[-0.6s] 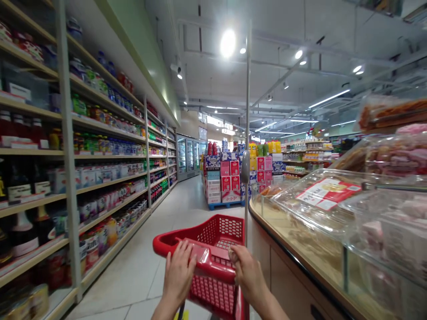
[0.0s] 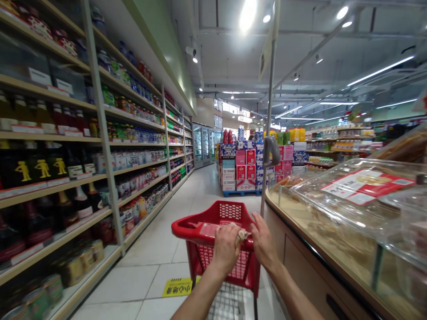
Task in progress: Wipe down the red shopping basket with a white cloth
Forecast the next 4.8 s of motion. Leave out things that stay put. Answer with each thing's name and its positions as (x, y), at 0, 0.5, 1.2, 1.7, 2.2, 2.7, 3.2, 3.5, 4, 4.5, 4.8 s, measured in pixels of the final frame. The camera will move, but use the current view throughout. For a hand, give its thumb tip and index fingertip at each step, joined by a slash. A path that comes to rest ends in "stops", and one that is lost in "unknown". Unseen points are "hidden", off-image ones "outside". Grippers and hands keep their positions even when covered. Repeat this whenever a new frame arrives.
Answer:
red shopping cart with flag pole: (223, 238) (216, 236) (214, 239) (213, 240) (218, 238) (221, 234) (223, 234) (223, 234) (222, 234) (225, 234) (227, 234)
white cloth: (241, 234) (218, 227) (232, 234) (220, 236) (190, 232) (203, 226) (237, 230) (213, 224) (232, 230) stops
left hand: (233, 236)/(237, 227) (212, 233)/(217, 225) (225, 242)/(230, 234) (216, 246)/(221, 235) (199, 244)/(203, 233) (211, 236)/(214, 227) (231, 239)/(236, 232) (219, 233)/(223, 226) (227, 238)/(232, 230) (225, 240)/(229, 232) (221, 239)/(227, 231)
right hand: (251, 223)/(248, 213) (244, 227)/(242, 219) (244, 232)/(243, 222) (241, 237)/(239, 225) (242, 236)/(239, 225) (244, 236)/(238, 235) (248, 238)/(241, 237) (255, 237)/(250, 227) (253, 232)/(249, 219) (252, 234)/(250, 220) (246, 234)/(244, 219)

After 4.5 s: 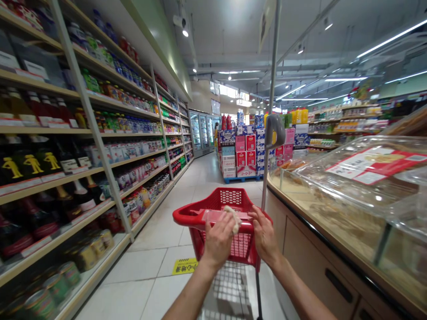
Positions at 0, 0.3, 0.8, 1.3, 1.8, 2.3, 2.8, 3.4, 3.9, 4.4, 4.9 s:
white cloth: (232, 218) (233, 218) (210, 213) (211, 212) (235, 215) (208, 210) (219, 210) (199, 213) (224, 223) (231, 228) (251, 232)
left hand: (227, 228)/(231, 220) (223, 228)/(229, 219) (214, 222)/(218, 214) (218, 222)/(222, 215) (227, 223)/(232, 216) (217, 217)/(221, 210) (222, 219)/(228, 213) (206, 220)/(211, 212) (225, 231)/(232, 222) (230, 238)/(235, 228) (243, 239)/(248, 231)
right hand: (255, 220)/(252, 207) (248, 221)/(245, 207) (251, 222)/(248, 207) (248, 222)/(245, 208) (250, 223)/(246, 209) (248, 223)/(244, 209) (248, 222)/(246, 208) (247, 225)/(243, 212) (253, 217)/(250, 209) (256, 225)/(249, 216) (261, 235)/(253, 231)

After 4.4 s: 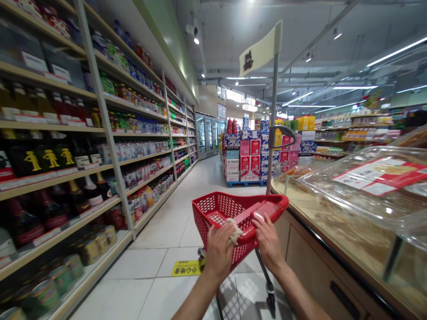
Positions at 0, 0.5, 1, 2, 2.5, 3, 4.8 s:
red shopping cart with flag pole: (234, 227) (229, 230) (227, 234) (229, 240) (233, 244) (234, 243) (235, 241)
white cloth: (234, 230) (254, 236) (258, 237) (225, 240) (214, 245) (190, 247) hidden
left hand: (233, 239)/(238, 231) (245, 242)/(251, 234) (251, 247)/(257, 237) (221, 249)/(226, 239) (205, 256)/(212, 245) (196, 254)/(201, 242) unknown
right hand: (259, 229)/(253, 220) (264, 239)/(256, 235) (284, 231)/(279, 235) (251, 249)/(245, 241) (258, 261)/(251, 251) (266, 254)/(259, 246) (283, 241)/(277, 232)

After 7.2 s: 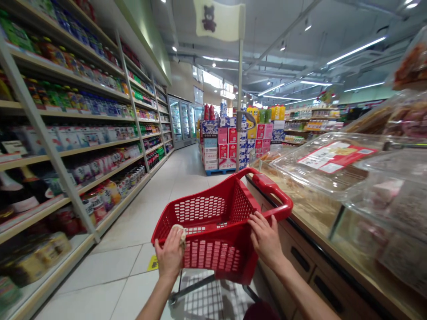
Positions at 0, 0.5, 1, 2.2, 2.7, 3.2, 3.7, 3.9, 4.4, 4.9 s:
white cloth: (179, 234) (255, 228) (258, 235) (267, 239) (252, 242) (253, 221) (224, 226) (215, 253) (166, 242) (187, 252)
left hand: (187, 240)/(192, 229) (251, 233)/(256, 223) unknown
right hand: (254, 229)/(246, 221) (252, 235)/(253, 218) (265, 233)/(258, 219) (275, 236)/(273, 219) (263, 246)/(253, 243) (257, 244)/(246, 238) (230, 249)/(220, 243) (216, 264)/(207, 258) (173, 268)/(164, 263) (191, 264)/(182, 259)

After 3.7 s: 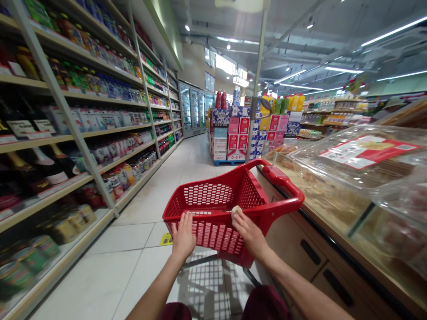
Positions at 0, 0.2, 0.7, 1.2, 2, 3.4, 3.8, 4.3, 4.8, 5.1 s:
white cloth: (236, 212) (226, 236) (181, 221) (200, 232) (231, 236) (299, 196) (300, 191) (279, 204) (289, 186) (277, 196)
left hand: (188, 234)/(192, 214) (179, 236)/(185, 217) (163, 239)/(174, 221) (174, 236)/(182, 220) (205, 234)/(214, 217) (227, 231)/(236, 212) (225, 232)/(235, 211) (225, 232)/(235, 211) (223, 233)/(233, 212) (222, 237)/(231, 213)
right hand: (242, 234)/(232, 228) (227, 246)/(219, 239) (187, 244)/(179, 239) (203, 243)/(195, 237) (234, 242)/(225, 233) (299, 214)/(295, 199) (302, 203)/(291, 190) (288, 205)/(282, 190) (289, 193)/(280, 187) (290, 204)/(278, 198)

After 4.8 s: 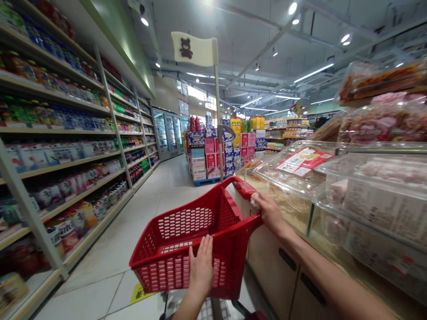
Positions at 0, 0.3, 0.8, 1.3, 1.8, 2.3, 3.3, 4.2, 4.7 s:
red shopping cart with flag pole: (193, 242) (194, 240) (195, 242) (198, 242) (199, 242) (201, 243) (206, 248) stops
white cloth: (255, 200) (247, 212) (254, 209) (254, 211) (236, 226) (244, 218) (172, 260) (182, 258) (207, 287)
left hand: (202, 265)/(211, 237) (201, 269)/(209, 238) (204, 271)/(213, 239) (211, 272)/(217, 240) (211, 272)/(217, 241) (194, 279)/(198, 247) (141, 310)/(152, 275) (138, 312)/(150, 275) (169, 295)/(180, 262)
right hand: (256, 207)/(248, 202) (258, 217)/(248, 213) (258, 222)/(247, 214) (261, 227)/(250, 215) (251, 235)/(239, 226) (244, 235)/(234, 227) (179, 277)/(168, 268) (188, 290)/(176, 283) (212, 293)/(201, 285)

